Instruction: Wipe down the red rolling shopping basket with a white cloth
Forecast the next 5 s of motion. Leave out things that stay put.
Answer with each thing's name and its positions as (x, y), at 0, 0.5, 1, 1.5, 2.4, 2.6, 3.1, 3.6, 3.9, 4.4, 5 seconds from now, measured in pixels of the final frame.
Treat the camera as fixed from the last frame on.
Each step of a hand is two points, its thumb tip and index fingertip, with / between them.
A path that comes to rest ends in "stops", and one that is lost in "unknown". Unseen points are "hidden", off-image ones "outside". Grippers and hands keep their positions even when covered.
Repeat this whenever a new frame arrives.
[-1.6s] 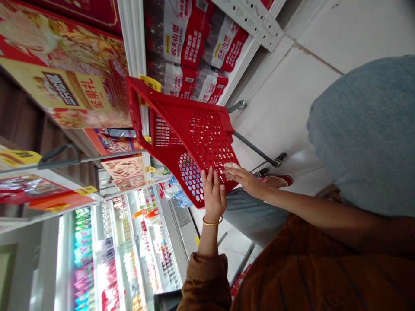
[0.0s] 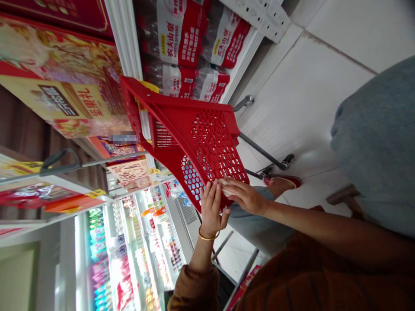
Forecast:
red rolling shopping basket: (188, 138) (188, 137) (188, 138) (186, 137) (186, 140) (183, 141) (181, 150) (179, 157) (180, 158) (187, 150) (194, 146)
white cloth: (225, 182) (221, 161) (225, 180) (211, 159) (219, 172) (204, 154) (203, 172) (213, 186) (218, 190) (223, 171) (228, 141)
left hand: (229, 209)/(218, 186) (222, 195)/(220, 178) (222, 196)/(220, 178) (224, 198)/(216, 177) (224, 199)/(211, 180) (223, 198)/(202, 181) (221, 204)/(202, 180) (217, 205)/(200, 177) (215, 195)/(199, 176) (228, 206)/(208, 185) (226, 190)/(226, 163)
right hand: (229, 196)/(219, 185) (228, 173)/(216, 164) (230, 193)/(217, 185) (216, 166)/(205, 157) (229, 189)/(216, 183) (209, 167)/(197, 157) (212, 184)/(197, 178) (223, 194)/(207, 193) (226, 197)/(215, 195) (224, 179)/(216, 171) (229, 146)/(223, 135)

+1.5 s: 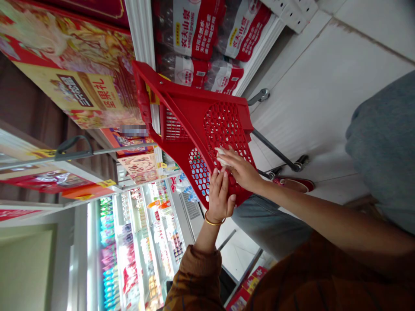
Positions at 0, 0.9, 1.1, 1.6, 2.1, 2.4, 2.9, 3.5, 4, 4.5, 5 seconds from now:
red rolling shopping basket: (198, 131) (198, 134) (194, 135) (192, 144) (190, 151) (191, 152) (199, 145) (208, 139) (209, 138) (208, 142) (207, 142)
white cloth: (222, 155) (231, 169) (216, 149) (214, 168) (223, 183) (229, 188) (234, 168) (243, 137) (230, 148) (233, 167) (237, 142)
left hand: (234, 197)/(227, 174) (234, 198)/(222, 177) (233, 196)/(213, 177) (232, 202)/(212, 176) (228, 203)/(210, 173) (226, 192)/(209, 172) (239, 205)/(218, 182) (239, 188)/(239, 159) (222, 186)/(235, 172) (224, 186)/(232, 178) (245, 192)/(247, 172)
right hand: (227, 163)/(216, 153) (240, 188)/(227, 181) (221, 163)/(208, 152) (222, 181)/(207, 174) (233, 192)/(217, 190) (237, 196)/(225, 192) (236, 177)/(227, 167) (244, 142)/(238, 130) (239, 160)/(222, 150) (243, 181)/(228, 175) (240, 153)/(230, 141)

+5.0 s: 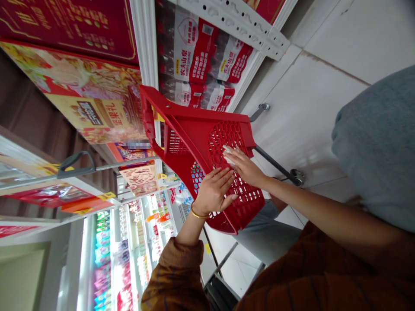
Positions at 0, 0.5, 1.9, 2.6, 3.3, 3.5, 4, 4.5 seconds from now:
red rolling shopping basket: (202, 154) (204, 153) (204, 152) (206, 158) (208, 160) (209, 163) (211, 167) (209, 166)
white cloth: (228, 153) (231, 163) (236, 156) (242, 174) (240, 152) (242, 159) (247, 174) (237, 152)
left hand: (236, 196)/(238, 178) (232, 193)/(235, 184) (236, 194)/(237, 180) (242, 205)/(236, 188) (246, 212)/(241, 194) (248, 219)/(241, 198) (233, 197)/(231, 180) (234, 200)/(232, 183)
right hand: (232, 162)/(223, 152) (236, 175)/(226, 167) (238, 167)/(230, 157) (245, 187)/(236, 177) (242, 161)/(235, 150) (244, 167)/(236, 158) (250, 187)/(240, 179) (233, 159)/(231, 144)

